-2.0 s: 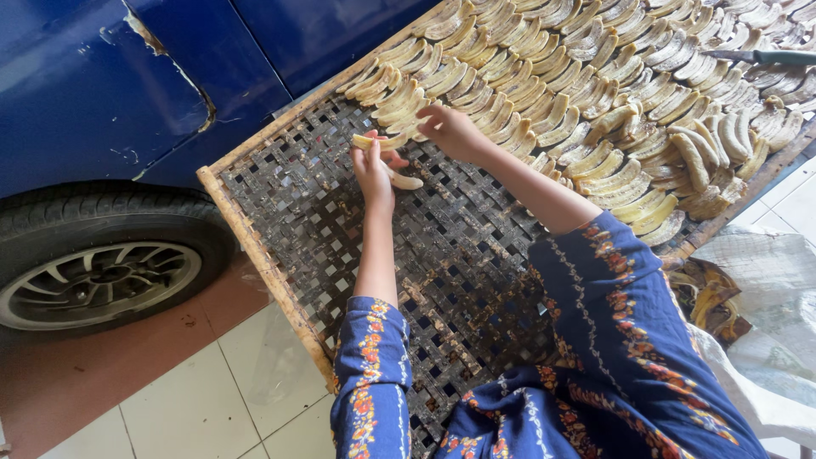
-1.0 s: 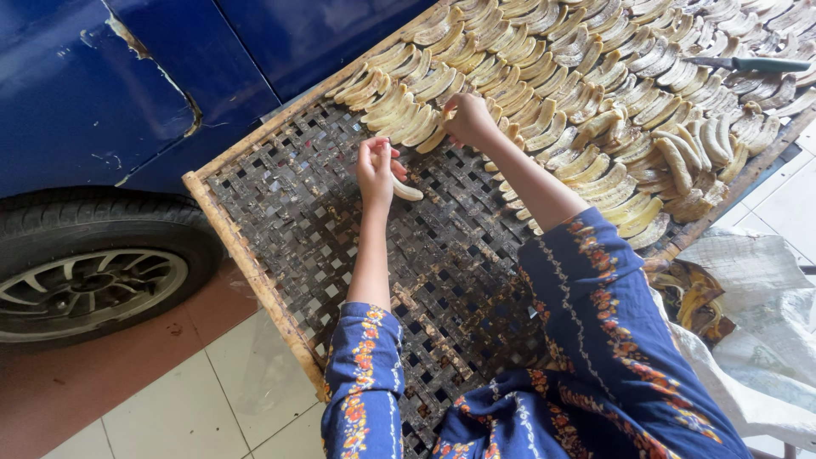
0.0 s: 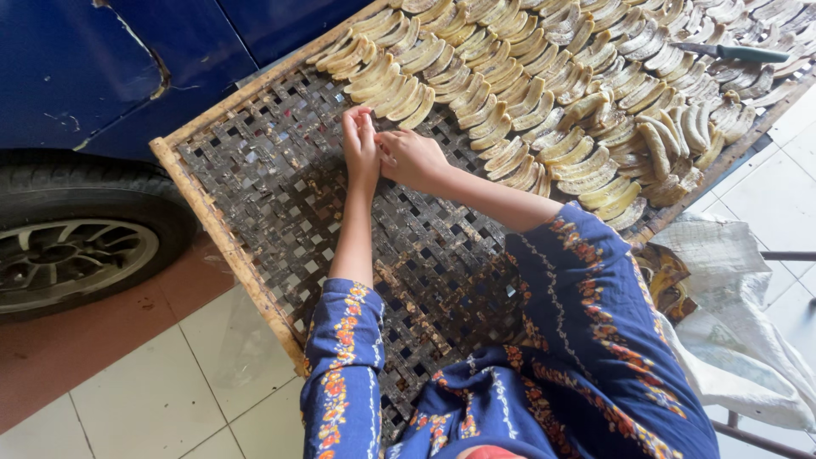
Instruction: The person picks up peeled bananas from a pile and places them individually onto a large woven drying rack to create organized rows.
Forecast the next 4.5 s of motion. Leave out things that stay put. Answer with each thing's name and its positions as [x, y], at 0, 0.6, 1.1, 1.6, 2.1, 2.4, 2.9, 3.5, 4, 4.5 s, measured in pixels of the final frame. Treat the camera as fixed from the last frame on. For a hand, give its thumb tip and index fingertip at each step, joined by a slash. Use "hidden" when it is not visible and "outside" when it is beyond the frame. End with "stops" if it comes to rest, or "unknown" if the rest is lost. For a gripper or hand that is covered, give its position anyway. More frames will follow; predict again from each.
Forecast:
peeled banana slice: hidden hidden [385, 138] [391, 142] [432, 133] [437, 129] [447, 122] stops
left hand: [365, 117]/[370, 112] [377, 111]/[376, 97] [385, 115]/[389, 110] [388, 114]/[390, 107] [422, 141]/[419, 139] [430, 149]/[427, 136] [426, 139]/[424, 130] [439, 138]/[437, 128] [440, 139]/[440, 129] [438, 150]/[431, 137]
right hand: [383, 164]/[376, 141] [387, 138]/[386, 106] [435, 113]/[435, 95] [432, 108]/[440, 91] [444, 120]/[442, 116] [468, 106]/[471, 87] [595, 118]/[589, 104] [621, 123]/[655, 84] [645, 143]/[666, 107] [664, 117]/[700, 102]

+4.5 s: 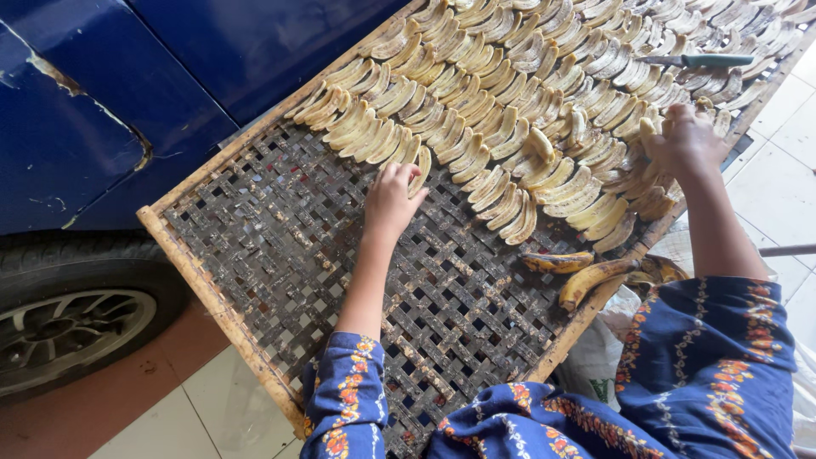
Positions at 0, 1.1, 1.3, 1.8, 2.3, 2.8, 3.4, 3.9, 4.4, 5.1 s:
peeled banana slice: hidden [446, 152] [452, 149] [446, 168] [433, 179] [428, 177] [422, 174] stops
peeled banana slice: hidden [433, 166] [433, 165] [391, 158] [390, 164] [410, 154] [436, 191] hidden hidden [429, 175]
peeled banana slice: hidden hidden hidden [392, 159] [375, 158] [390, 160] [376, 176] [391, 158] [409, 157] [450, 194]
left hand: [424, 189]/[415, 177] [443, 172]/[446, 169] [447, 175]/[442, 166] [400, 166]/[393, 155] [375, 161]/[374, 157] [398, 165]/[398, 157] [363, 159]/[373, 158] [405, 158]/[406, 155] [415, 160]/[413, 151] [434, 198]/[421, 183]
right hand: [642, 132]/[674, 113] [447, 163]/[437, 143] [443, 165]/[434, 151] [436, 161]/[433, 157] [431, 166]/[438, 144] [412, 179]/[408, 172] [439, 184]/[437, 175] [406, 171]/[406, 157] [420, 168]/[421, 159] [449, 192]/[454, 160]

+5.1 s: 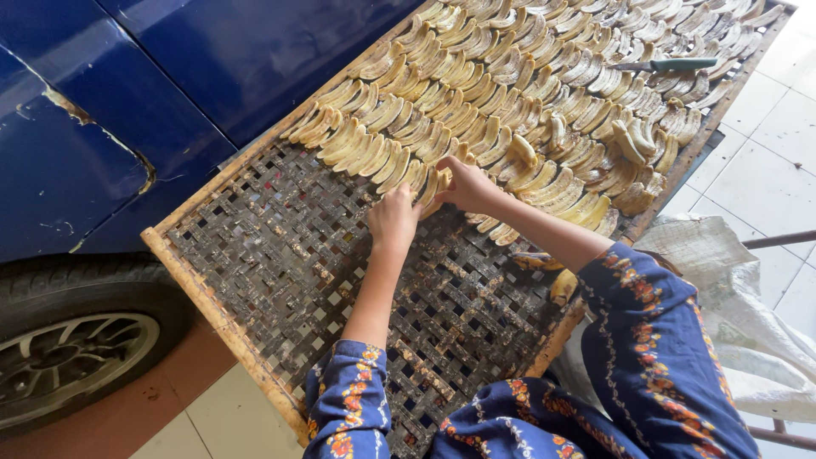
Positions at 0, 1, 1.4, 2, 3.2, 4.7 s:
peeled banana slice: [427, 189] [405, 186] [415, 193] [429, 204] hidden [432, 213]
peeled banana slice: hidden hidden hidden hidden [523, 132] [412, 158]
left hand: [422, 207]/[409, 193] [397, 173]/[406, 173] [399, 182]/[400, 180] [417, 224]/[406, 221] [452, 187]/[458, 186] [417, 166]/[419, 163]
right hand: [436, 199]/[439, 169] [420, 197]/[416, 187] [432, 198]/[425, 195] [458, 160]/[460, 160] [515, 155]/[519, 118] [424, 176]/[420, 160]

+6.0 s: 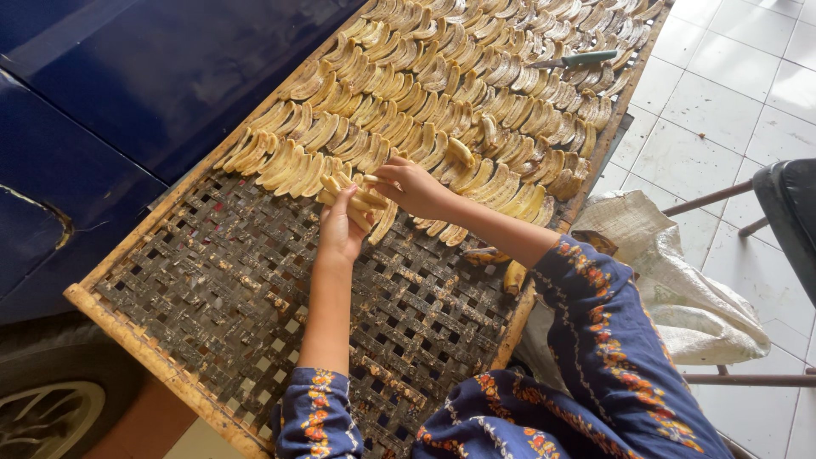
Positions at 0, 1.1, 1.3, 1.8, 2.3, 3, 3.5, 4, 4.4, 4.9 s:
peeled banana slice: [371, 194] [412, 216] [401, 230] [386, 247] stops
peeled banana slice: [358, 201] [356, 196] [356, 196] [368, 205] [372, 201] [392, 253] [399, 258] stops
peeled banana slice: [342, 186] [335, 197] [332, 196] [351, 192] [366, 196] [360, 198] [391, 195] [427, 248] [425, 257] hidden
peeled banana slice: hidden hidden hidden hidden hidden [367, 214] [380, 203] [370, 210] [377, 213] [395, 218]
peeled banana slice: [331, 195] [320, 200] [318, 201] [334, 198] [357, 209] [347, 217] [373, 204] [357, 212] [362, 216] [375, 218]
left hand: [351, 186]/[349, 187] [337, 186]/[336, 186] [339, 186]/[335, 187] [360, 195]/[355, 193] [372, 200]/[373, 199] [353, 204]/[359, 194] [393, 212]/[392, 206] [372, 204]/[370, 200] [377, 208]/[375, 204] [394, 222]/[388, 210]
right hand: [375, 188]/[374, 183] [418, 199]/[413, 192] [413, 209]/[408, 203] [402, 213]/[398, 204] [403, 198]/[395, 198] [408, 231]/[417, 216] [401, 212]/[398, 189] [429, 244]/[430, 262] [424, 252]/[428, 270] [414, 231]/[413, 210]

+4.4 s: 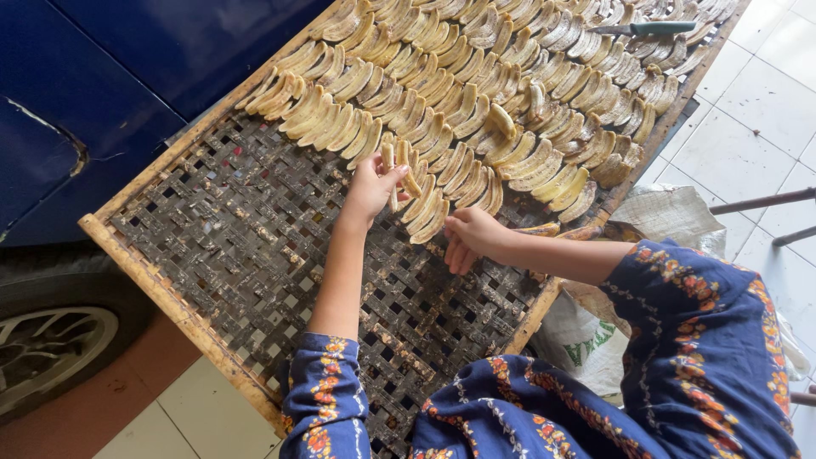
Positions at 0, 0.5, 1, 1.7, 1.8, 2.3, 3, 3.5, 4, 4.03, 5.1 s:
peeled banana slice: [407, 171] [428, 179] [443, 244] [454, 231] stops
peeled banana slice: [389, 172] [403, 176] [363, 148] [458, 181] [461, 187] [464, 195] [459, 242] [456, 234] stops
peeled banana slice: hidden hidden hidden hidden hidden hidden [449, 224] [438, 217] [455, 203] [457, 205] [490, 188]
left hand: [405, 166]/[403, 161] [422, 182]/[417, 169] [371, 158]/[377, 150] [448, 188]/[448, 180] [452, 191]/[452, 184] [465, 209]/[458, 200] [453, 234]/[454, 225] [444, 214]/[444, 206] [451, 191]/[451, 185] [447, 192]/[447, 185] [452, 228]/[449, 220]
right hand: [449, 218]/[450, 238] [442, 195]/[444, 172] [461, 234]/[455, 231] [452, 201]/[461, 185] [456, 202]/[464, 189] [468, 202]/[467, 198] [468, 230]/[469, 226] [462, 227]/[463, 213] [468, 209]/[459, 203] [471, 208]/[463, 203] [481, 227]/[476, 215]

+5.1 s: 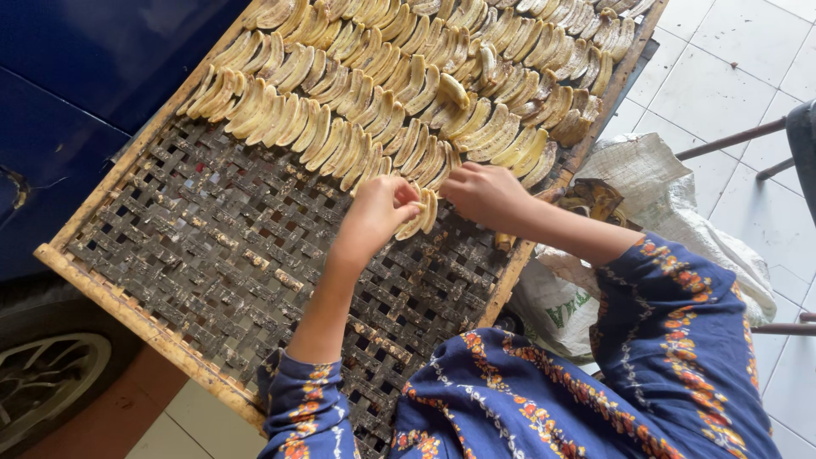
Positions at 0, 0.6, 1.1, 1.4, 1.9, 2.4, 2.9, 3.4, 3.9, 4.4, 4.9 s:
peeled banana slice: [454, 91] [454, 91] [449, 84] [448, 95] [443, 179] [475, 169] stops
peeled banana slice: hidden hidden hidden hidden [435, 188] [442, 212] [447, 204] [454, 204] [461, 201] [461, 211] [461, 211]
peeled banana slice: [487, 64] [487, 64] [487, 64] [487, 64] [487, 64] [487, 64] [487, 64] [487, 64] [492, 55] [493, 52] [478, 171]
left hand: [419, 210]/[416, 202] [434, 249]/[432, 234] [420, 245]/[424, 238] [431, 245]/[419, 236] [429, 194]/[438, 187] [440, 213]/[434, 205] [445, 214]/[439, 210] [452, 221]/[451, 209] [448, 222]/[448, 207] [480, 248]/[484, 222] [454, 209]/[448, 190]
right hand: [452, 204]/[446, 193] [479, 228]/[471, 208] [450, 92]/[463, 92] [449, 105]/[463, 105] [442, 196]/[447, 186] [493, 185]/[472, 171] [467, 203]/[458, 189] [460, 200]/[465, 193] [479, 67]/[505, 54] [497, 68]/[501, 73] [478, 162]/[482, 169]

